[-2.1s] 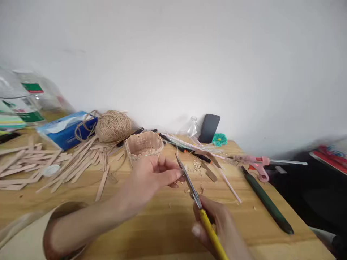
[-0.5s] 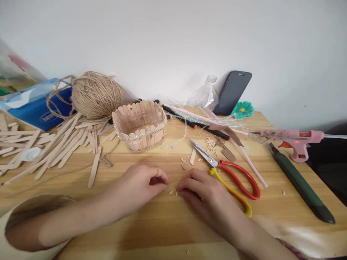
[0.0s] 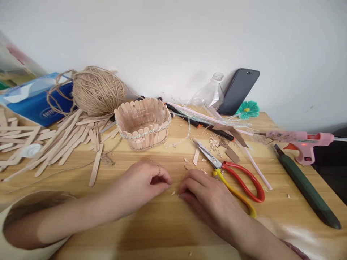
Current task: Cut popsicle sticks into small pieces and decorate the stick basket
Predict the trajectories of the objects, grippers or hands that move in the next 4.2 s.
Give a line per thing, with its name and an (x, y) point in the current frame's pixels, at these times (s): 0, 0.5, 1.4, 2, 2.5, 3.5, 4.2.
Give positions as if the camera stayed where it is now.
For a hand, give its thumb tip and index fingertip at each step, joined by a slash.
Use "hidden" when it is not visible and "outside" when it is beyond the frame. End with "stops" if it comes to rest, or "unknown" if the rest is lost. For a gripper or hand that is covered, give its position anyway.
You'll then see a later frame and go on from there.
tiny wood piece: (178, 194) (173, 191) stops
left hand: (165, 183)/(171, 188) (161, 178)/(168, 184) (169, 186)/(168, 190) (168, 185)/(166, 192) (169, 185)/(166, 192) (159, 200)/(171, 196) (157, 200)/(170, 200)
right hand: (185, 190)/(182, 198) (182, 185)/(176, 191) (180, 190)/(176, 197) (178, 188)/(173, 195) (176, 188)/(173, 194) (184, 191)/(178, 198) (193, 185)/(181, 180)

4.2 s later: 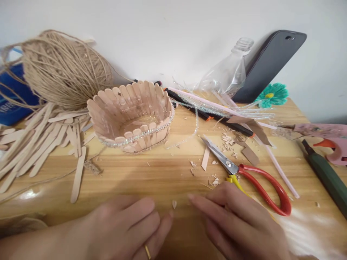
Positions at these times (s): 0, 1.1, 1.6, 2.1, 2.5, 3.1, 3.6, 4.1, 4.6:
popsicle stick basket: (131, 116) (131, 116) (131, 116) (131, 116) (141, 123) (135, 149) (130, 154) (148, 102) (141, 83)
left hand: (156, 226)/(173, 224) (140, 212)/(152, 207) (152, 208)/(160, 209) (129, 211)/(149, 205) (119, 172)/(128, 134) (81, 186)/(89, 165) (69, 195)/(82, 172) (118, 135)/(130, 140) (124, 103)/(140, 94)

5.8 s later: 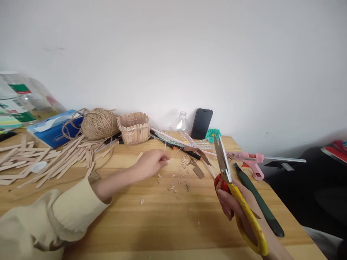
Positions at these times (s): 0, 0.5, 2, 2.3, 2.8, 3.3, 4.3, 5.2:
scissors with red and yellow handles: (230, 186) (215, 192) (226, 183) (217, 183) (208, 182) (204, 182) (194, 172) (189, 184)
short cut popsicle stick: (165, 158) (162, 161) (178, 191) (175, 194) (183, 184) (166, 197) (162, 188) (163, 170)
left hand: (166, 162)/(168, 162) (163, 164)/(158, 163) (188, 183)/(186, 184) (185, 187)/(185, 191) (181, 188)/(183, 195) (180, 187)/(180, 191) (170, 181)/(170, 173) (164, 163)/(157, 161)
right hand: (213, 188)/(221, 194) (212, 196)/(208, 203) (199, 190)/(200, 186) (188, 191)/(194, 181) (181, 188)/(191, 183) (181, 192)/(188, 186) (182, 180)/(190, 176) (173, 191)/(182, 187)

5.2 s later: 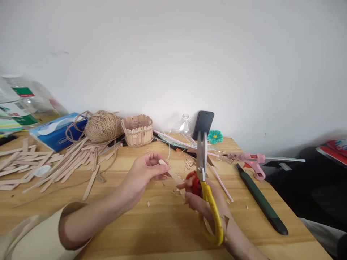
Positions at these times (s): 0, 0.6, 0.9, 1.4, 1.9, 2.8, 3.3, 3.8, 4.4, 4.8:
scissors with red and yellow handles: (204, 185) (209, 185) (203, 171) (263, 155) (213, 197) (199, 203) stops
short cut popsicle stick: (171, 172) (178, 190) (173, 187) (168, 179) (169, 174) (177, 177) stops
left hand: (172, 165)/(164, 163) (175, 191)/(173, 189) (175, 193)/(170, 193) (173, 184)/(169, 181) (176, 173)/(170, 170) (180, 174)/(179, 183) (179, 174)/(177, 182) (179, 174)/(178, 182) stops
right hand: (182, 193)/(190, 189) (184, 190)/(190, 185) (195, 176)/(203, 170) (229, 158)/(241, 162) (203, 206)/(201, 206) (188, 217)/(189, 211) (186, 217)/(184, 202) (185, 213)/(189, 211) (182, 213)/(195, 216) (181, 212)/(200, 218)

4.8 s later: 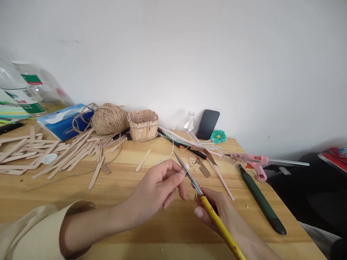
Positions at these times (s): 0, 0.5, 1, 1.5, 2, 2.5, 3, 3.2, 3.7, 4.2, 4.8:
scissors with red and yellow handles: (203, 198) (203, 198) (205, 197) (207, 197) (208, 201) (206, 199) (205, 199) (206, 199) (206, 198) (206, 196) (224, 187)
short cut popsicle stick: (183, 170) (184, 173) (184, 171) (181, 171) (186, 172) (185, 171) (185, 171) (184, 172) (184, 171) (182, 169) (179, 182)
left hand: (186, 170)/(184, 179) (188, 173)/(185, 182) (187, 169)/(183, 180) (184, 167)/(182, 175) (188, 171)/(185, 176) (187, 170)/(185, 179) (186, 170)/(183, 181) (186, 172)/(183, 180) (187, 171)/(184, 180) (184, 170)/(180, 179) (191, 186)/(182, 188)
right hand: (187, 205)/(204, 212) (198, 209)/(196, 214) (198, 204)/(199, 216) (192, 198)/(211, 216) (205, 214)/(191, 207) (201, 215)/(189, 201) (198, 212)/(184, 191) (199, 211)/(191, 203) (196, 208)/(202, 211) (196, 204)/(207, 213) (190, 186)/(197, 188)

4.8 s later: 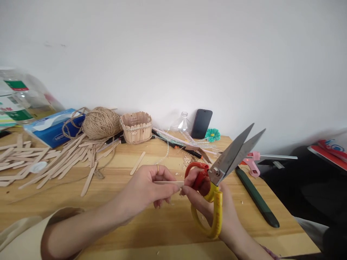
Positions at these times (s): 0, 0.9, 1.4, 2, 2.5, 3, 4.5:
scissors with red and yellow handles: (215, 184) (186, 197) (187, 194) (189, 194) (189, 195) (188, 196) (205, 173)
short cut popsicle stick: (171, 183) (161, 160) (160, 160) (161, 159) (161, 157) (161, 157) (175, 178)
left hand: (182, 186)/(174, 188) (172, 164)/(173, 166) (170, 164)/(173, 165) (170, 162)/(170, 166) (169, 162)/(168, 168) (169, 163)/(168, 168) (178, 177)/(182, 179)
right hand: (182, 186)/(188, 187) (177, 211)/(167, 197) (174, 207)/(167, 197) (178, 205)/(180, 206) (178, 206)/(185, 207) (178, 205)/(184, 208) (178, 177)/(188, 176)

